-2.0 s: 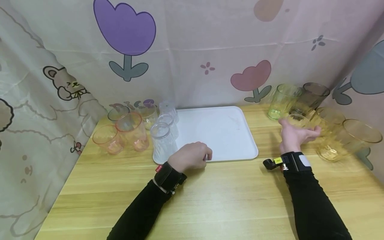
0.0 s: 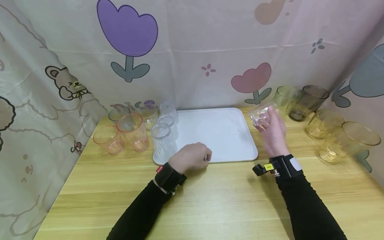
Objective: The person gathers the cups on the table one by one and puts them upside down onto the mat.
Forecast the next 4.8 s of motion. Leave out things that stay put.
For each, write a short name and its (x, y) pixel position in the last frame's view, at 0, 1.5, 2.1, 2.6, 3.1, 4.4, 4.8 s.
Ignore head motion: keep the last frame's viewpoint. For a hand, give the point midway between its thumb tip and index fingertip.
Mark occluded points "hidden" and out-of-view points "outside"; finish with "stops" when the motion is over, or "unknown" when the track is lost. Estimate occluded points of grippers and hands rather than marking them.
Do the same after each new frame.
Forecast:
small clear glass: (262, 115) (217, 128) (216, 118) (211, 108) (199, 99) hidden hidden
left hand: (209, 165) (219, 131) (216, 122) (213, 106) (203, 94) (195, 107) (194, 109)
right hand: (272, 108) (223, 126) (233, 119) (250, 119) (255, 134) (256, 139) (256, 139)

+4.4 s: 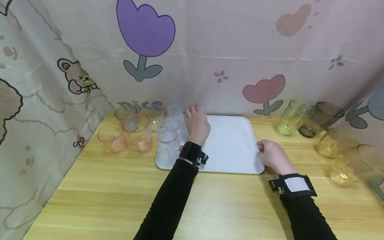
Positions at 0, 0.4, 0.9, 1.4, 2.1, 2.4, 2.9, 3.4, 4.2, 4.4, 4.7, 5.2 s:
tall green glass: (294, 118) (294, 118) (294, 118) (294, 118) (294, 118) (294, 118) (294, 118) (293, 116) (288, 118) (284, 118) (280, 113) (276, 106)
left hand: (203, 112) (202, 114) (201, 116) (212, 110) (258, 168) (259, 175) (258, 177) (258, 177) (259, 177) (259, 177) (259, 177) (254, 164)
right hand: (263, 150) (263, 150) (264, 149) (264, 149) (270, 144) (272, 138) (311, 112) (306, 113) (303, 113) (300, 112) (297, 109) (291, 103)

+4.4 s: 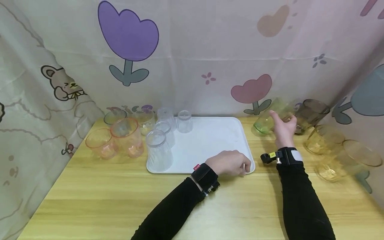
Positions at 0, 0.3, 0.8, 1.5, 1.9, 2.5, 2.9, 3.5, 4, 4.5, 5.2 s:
tall green glass: (272, 117) (268, 112) (263, 105) (246, 108) (241, 112) (234, 108) (218, 111) (204, 118) (198, 129) (194, 131) (184, 131)
left hand: (249, 176) (248, 176) (243, 163) (240, 120) (241, 122) (236, 118) (220, 109) (209, 111) (201, 119) (196, 121) (210, 118)
right hand: (287, 111) (284, 107) (278, 102) (256, 99) (246, 104) (250, 108) (249, 121) (250, 136) stops

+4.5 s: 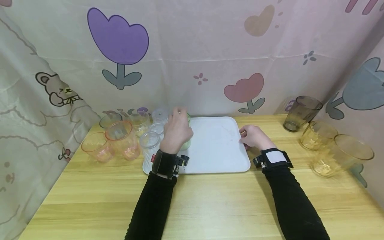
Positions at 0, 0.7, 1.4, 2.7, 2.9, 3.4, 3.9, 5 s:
tall green glass: (187, 131) (172, 130) stops
tall amber glass: (340, 156) (340, 156) (340, 156) (340, 156) (340, 156) (339, 153) (341, 151) (278, 121)
left hand: (189, 121) (202, 118) (242, 174) (238, 170) (239, 170) (238, 169) (237, 170) (235, 167)
right hand: (244, 138) (244, 138) (244, 138) (373, 144) (376, 151) (351, 152) (351, 149) (292, 123)

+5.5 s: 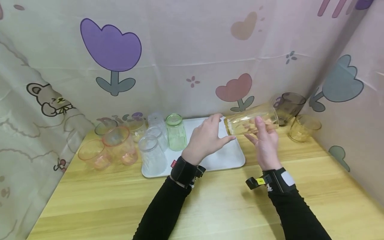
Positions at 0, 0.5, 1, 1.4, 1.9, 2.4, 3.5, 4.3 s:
tall amber glass: (251, 120) (240, 124) (228, 124) (213, 122) (200, 126) (189, 136) (179, 151) (179, 152)
left hand: (232, 128) (234, 129) (225, 128) (212, 124) (202, 123) (195, 127) (186, 142) (188, 143)
right hand: (261, 119) (246, 122) (234, 128) (232, 134) (245, 145) (245, 150) stops

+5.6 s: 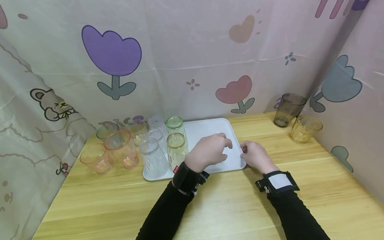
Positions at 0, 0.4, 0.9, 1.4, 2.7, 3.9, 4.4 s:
short amber glass: (305, 129) (305, 129) (305, 129) (305, 129) (305, 130) (295, 116) (269, 110)
left hand: (231, 154) (233, 171) (234, 169) (234, 170) (234, 170) (230, 172) (244, 150)
right hand: (246, 152) (246, 152) (246, 149) (283, 114) (319, 126) (312, 112) (286, 107)

